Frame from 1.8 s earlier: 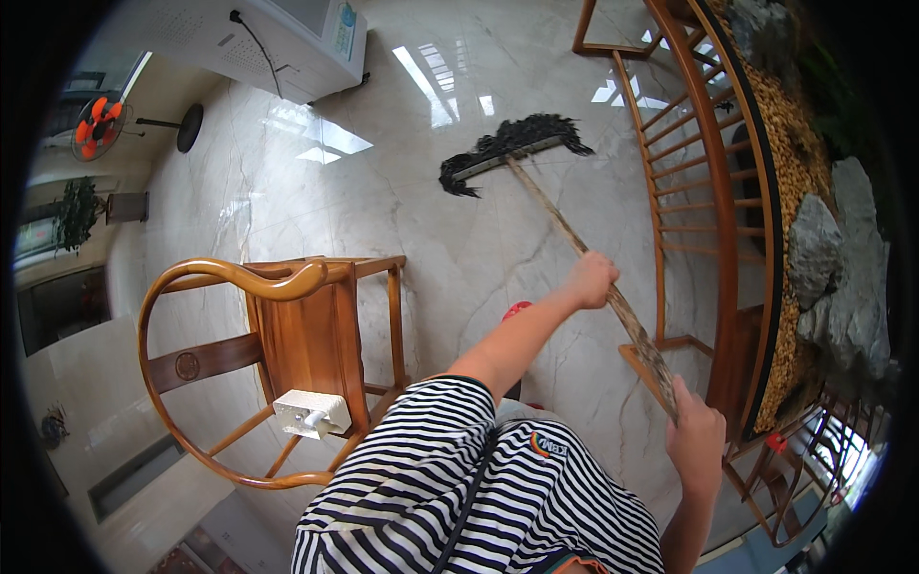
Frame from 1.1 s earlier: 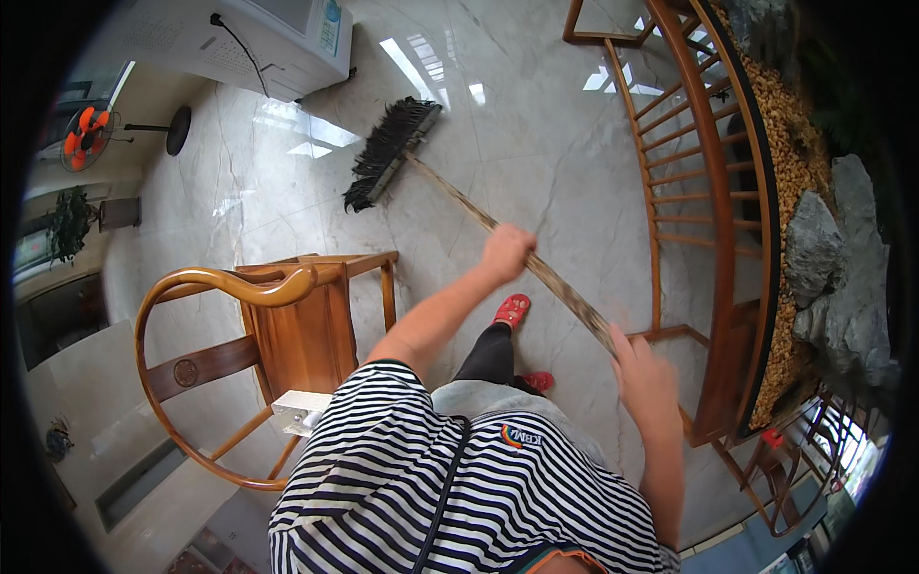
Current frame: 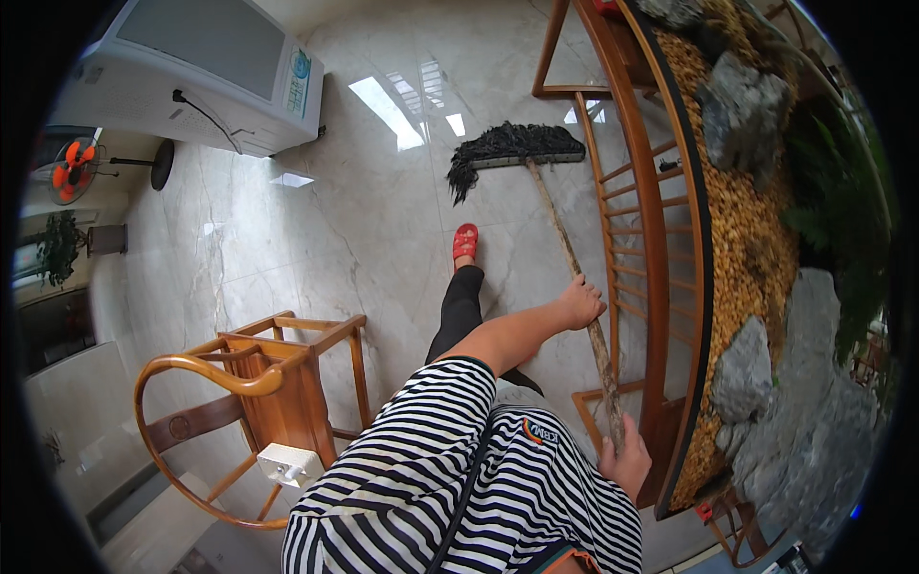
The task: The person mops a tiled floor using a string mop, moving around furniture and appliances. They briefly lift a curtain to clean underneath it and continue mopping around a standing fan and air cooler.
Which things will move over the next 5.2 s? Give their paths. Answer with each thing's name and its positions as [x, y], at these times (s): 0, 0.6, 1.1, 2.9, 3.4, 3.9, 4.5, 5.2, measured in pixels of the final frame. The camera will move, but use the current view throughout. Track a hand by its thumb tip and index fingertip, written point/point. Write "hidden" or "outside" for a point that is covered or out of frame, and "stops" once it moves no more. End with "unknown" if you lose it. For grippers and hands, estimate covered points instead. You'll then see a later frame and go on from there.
string mop with wooden handle: [559, 230] [557, 176] [387, 184] [400, 61] [360, 44] [374, 84] [444, 77] outside
left hand: [590, 314]/[590, 313] [664, 233]/[664, 224] [481, 188]/[475, 175] [479, 114]/[483, 93] [429, 86]/[425, 77] [464, 106]/[453, 98] [504, 127]/[489, 128] [616, 21]/[615, 16]
right hand: [608, 444]/[628, 415] [803, 310]/[791, 265] [607, 110]/[564, 97] [542, 121]/[531, 82] [479, 86]/[462, 60] [536, 50]/[499, 38] outside unknown

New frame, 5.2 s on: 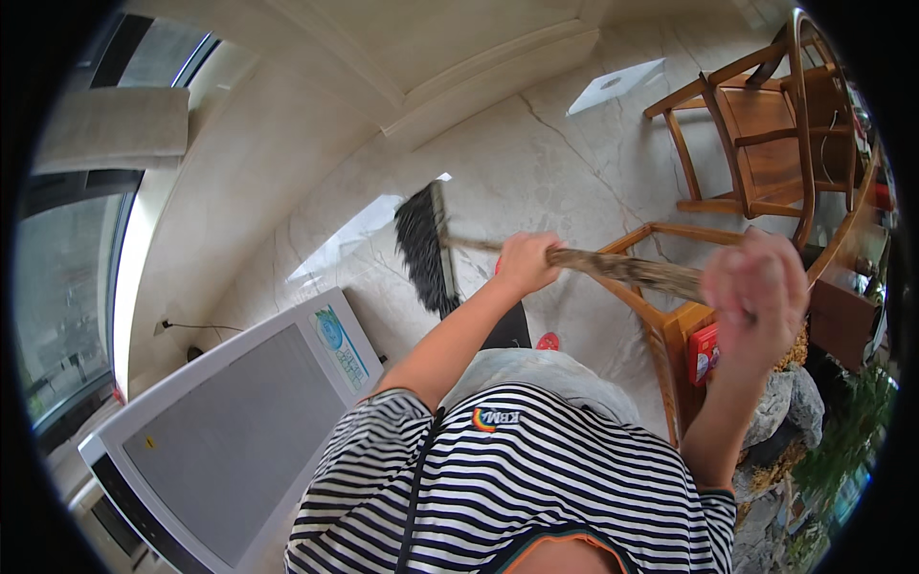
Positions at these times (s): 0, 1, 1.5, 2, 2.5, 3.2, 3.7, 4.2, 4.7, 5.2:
string mop with wooden handle: [495, 247] [524, 279] [661, 254] [612, 303] [626, 318] [748, 119] [716, 94] [641, 52] [528, 11] [465, 102]
left hand: [557, 258]/[555, 253] [575, 259]/[571, 249] [644, 229]/[632, 231] [637, 277]/[628, 273] [681, 322]/[674, 310] [794, 182]/[784, 175] [761, 151]/[760, 151] [708, 104]/[708, 105] [610, 38]/[606, 37] [547, 141]/[546, 137]
right hand: [767, 268]/[737, 265] [554, 366]/[553, 375] [759, 206]/[756, 207] [770, 252]/[774, 246] [770, 458]/[778, 459] unknown

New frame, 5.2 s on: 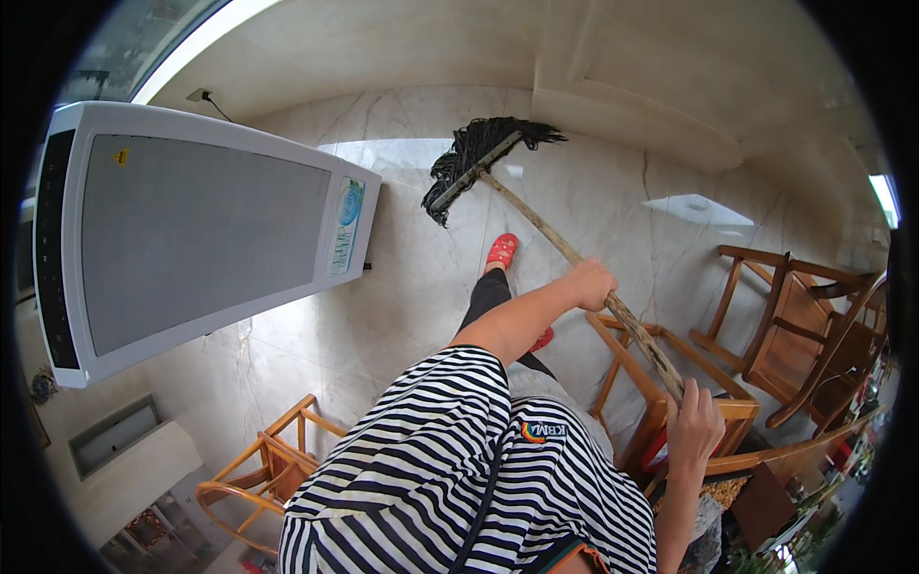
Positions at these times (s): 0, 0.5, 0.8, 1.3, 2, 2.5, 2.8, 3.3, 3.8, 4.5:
string mop with wooden handle: [549, 234] [526, 213] [539, 195] [584, 199] [489, 218] [422, 226] [424, 222] [393, 252] [298, 276] [157, 224]
left hand: [599, 301]/[601, 296] [592, 280]/[593, 277] [604, 244]/[606, 238] [651, 265]/[653, 257] [578, 276]/[582, 270] [526, 279]/[530, 272] [511, 263]/[512, 256] [484, 301]/[486, 297] [382, 315]/[382, 309] [208, 167]/[205, 167]
right hand: [674, 395]/[692, 383] [669, 365]/[687, 345] [704, 289]/[715, 262] [765, 337]/[784, 308] [665, 354]/[688, 333] [570, 361]/[593, 330] [585, 328]/[601, 298] [542, 400]/[552, 372] [358, 416]/[341, 380] [87, 180]/[82, 180]

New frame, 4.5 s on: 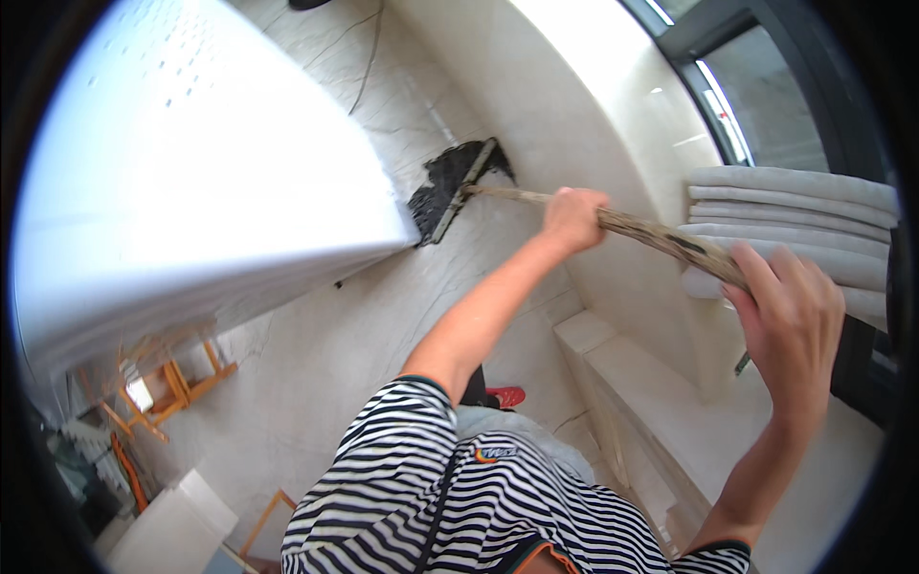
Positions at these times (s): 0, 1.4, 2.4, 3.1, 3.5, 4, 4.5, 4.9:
string mop with wooden handle: [528, 197] [875, 390] [878, 341] [860, 354] [861, 346] hidden hidden hidden
beige curtain: [790, 230] [790, 230] [869, 312] [845, 358] [836, 349] [860, 252] stops
right hand: [747, 293]/[751, 262] [859, 413]/[859, 409] [875, 384]/[877, 385] [851, 391]/[851, 387] [841, 385]/[842, 379] [869, 361]/[869, 356] unknown

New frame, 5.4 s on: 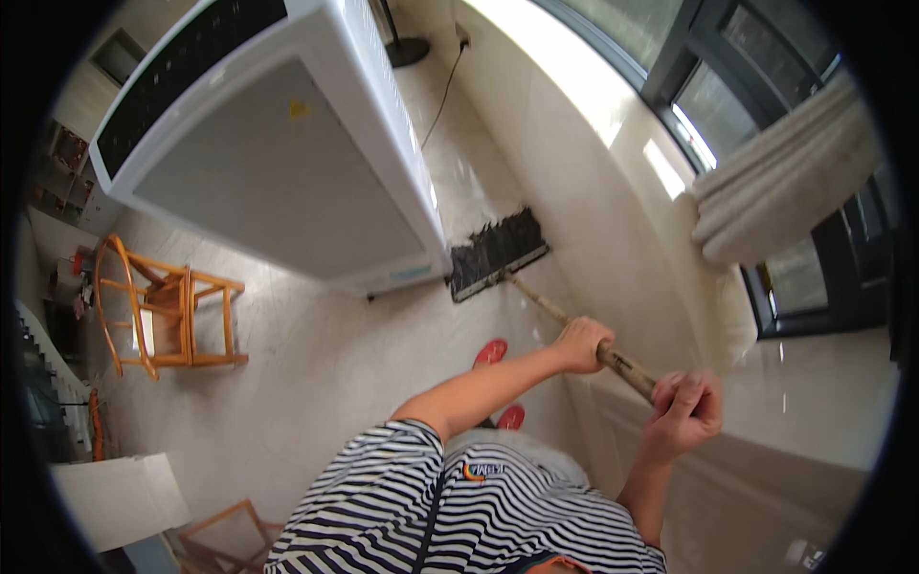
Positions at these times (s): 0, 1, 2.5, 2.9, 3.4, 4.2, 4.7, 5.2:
string mop with wooden handle: [551, 310] [345, 354] [280, 301] [289, 308] [284, 314] [261, 316] [232, 293] [259, 303]
left hand: [608, 352]/[598, 345] [397, 374]/[394, 373] [318, 306]/[318, 297] [334, 317]/[337, 321] [326, 328]/[327, 327] [291, 330]/[291, 329] [252, 312]/[250, 303] [283, 337]/[282, 334]
right hand: [697, 364]/[683, 387] [396, 376]/[393, 372] [294, 319]/[294, 312] [291, 327]/[287, 320] [296, 335]/[292, 331] [276, 338]/[276, 335] [240, 321]/[238, 317] [252, 357]/[250, 354]

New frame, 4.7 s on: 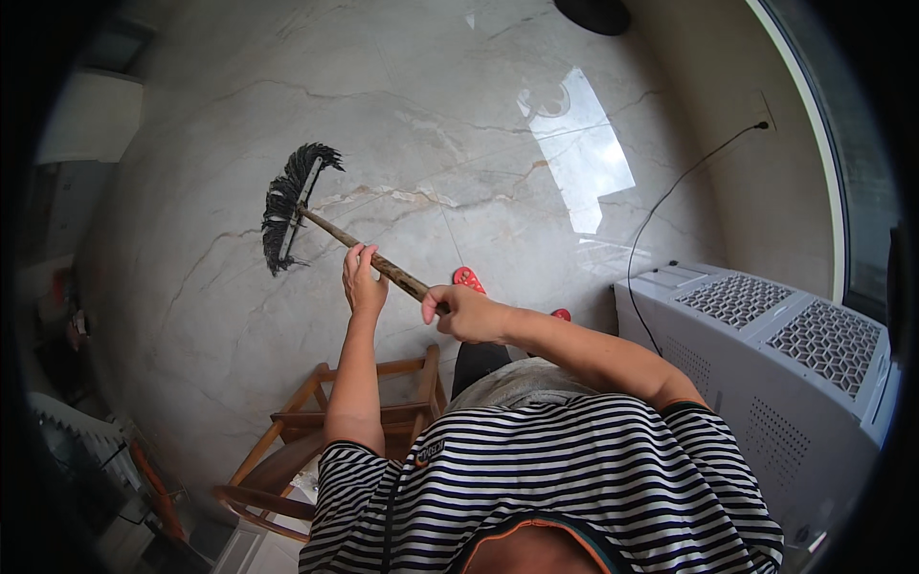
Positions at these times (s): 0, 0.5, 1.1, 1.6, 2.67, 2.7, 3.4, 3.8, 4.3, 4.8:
string mop with wooden handle: [342, 237] [494, 263] [570, 325] [550, 292] [472, 157] [477, 160] [531, 304] [519, 272] [573, 279] [648, 263]
left hand: [383, 268]/[378, 250] [553, 333]/[552, 326] [604, 432]/[606, 421] [574, 387]/[578, 382] [478, 226]/[475, 220] [480, 229]/[476, 222] [448, 385]/[450, 383] [430, 341]/[432, 341] [500, 328]/[498, 329] [588, 302]/[597, 304]
right hand: [441, 329]/[428, 320] [653, 458]/[650, 454] [654, 542]/[669, 508] [633, 500]/[642, 478] [539, 346]/[548, 315] [543, 352]/[552, 321] [403, 522]/[438, 513] [373, 453]/[402, 448] [412, 426]/[445, 429] [531, 377]/[558, 380]

